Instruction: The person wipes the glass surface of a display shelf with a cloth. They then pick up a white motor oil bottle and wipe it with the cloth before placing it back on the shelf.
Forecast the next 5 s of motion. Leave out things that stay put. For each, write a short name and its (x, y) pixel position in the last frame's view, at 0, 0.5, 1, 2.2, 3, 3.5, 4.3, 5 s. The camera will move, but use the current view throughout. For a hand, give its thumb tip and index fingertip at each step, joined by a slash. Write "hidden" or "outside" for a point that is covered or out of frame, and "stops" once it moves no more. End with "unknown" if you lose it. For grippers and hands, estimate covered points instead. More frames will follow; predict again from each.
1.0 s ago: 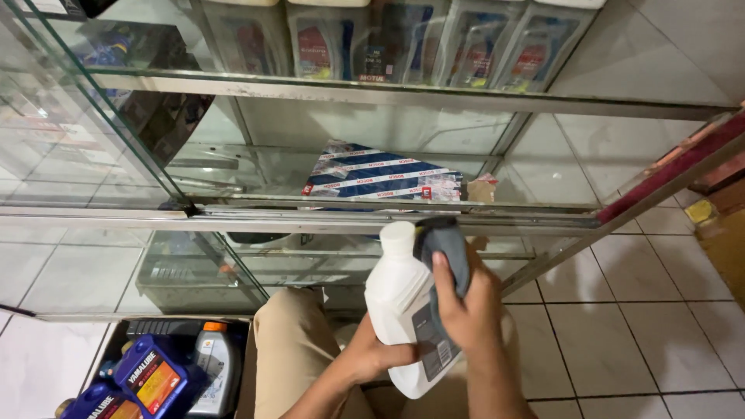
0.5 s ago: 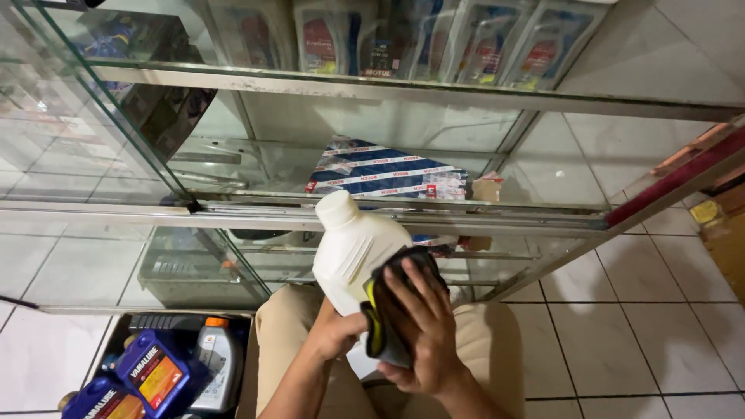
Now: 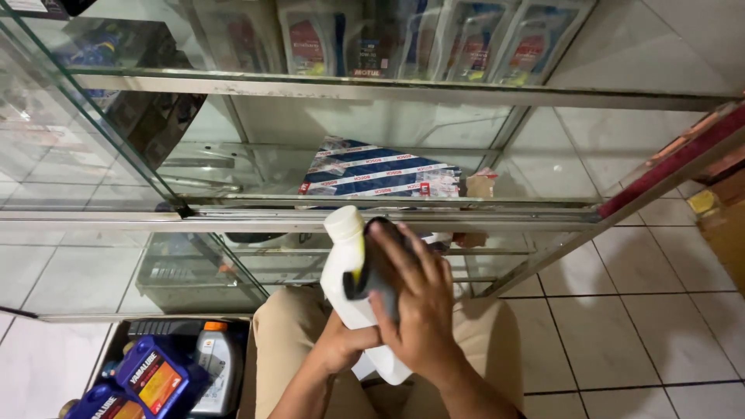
white Shell Helix motor oil bottle: (359, 298) (352, 288) (341, 288) (355, 298) (374, 301) (328, 262) (392, 263) (374, 261)
gray and yellow cloth: (380, 265) (455, 271) (447, 265) (441, 265) (400, 381) (447, 283) (360, 309) (420, 230)
left hand: (382, 334)/(388, 291) (368, 330)/(369, 293) (359, 331)/(359, 290) (378, 341)/(376, 310) (361, 351)/(363, 289) (343, 332)/(329, 278) (375, 368)/(383, 329) (389, 340)/(352, 244)
right hand: (377, 285)/(380, 242) (452, 287)/(426, 275) (445, 278)/(420, 275) (455, 280)/(412, 276) (431, 305)/(398, 296) (473, 282)/(451, 270) (352, 352)/(341, 319) (404, 266)/(410, 235)

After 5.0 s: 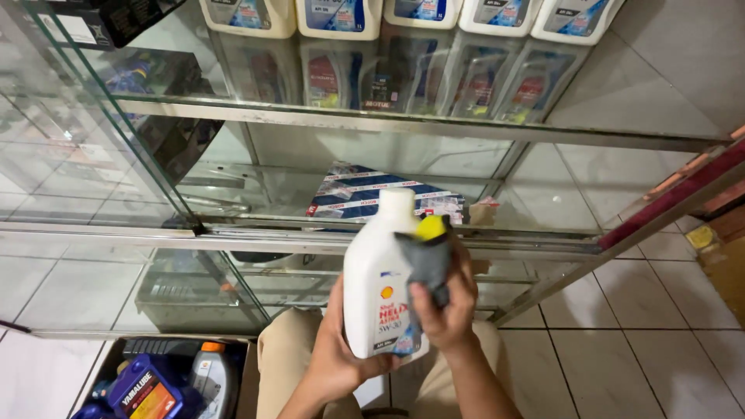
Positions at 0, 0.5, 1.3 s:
white Shell Helix motor oil bottle: (384, 285) (380, 257) (388, 280)
gray and yellow cloth: (428, 256) (431, 266) (376, 253)
left hand: (397, 364)/(363, 267) (387, 329)/(366, 248) (391, 357)/(376, 285)
right hand: (413, 291)/(418, 261) (425, 273)/(420, 266) (347, 289)/(366, 257)

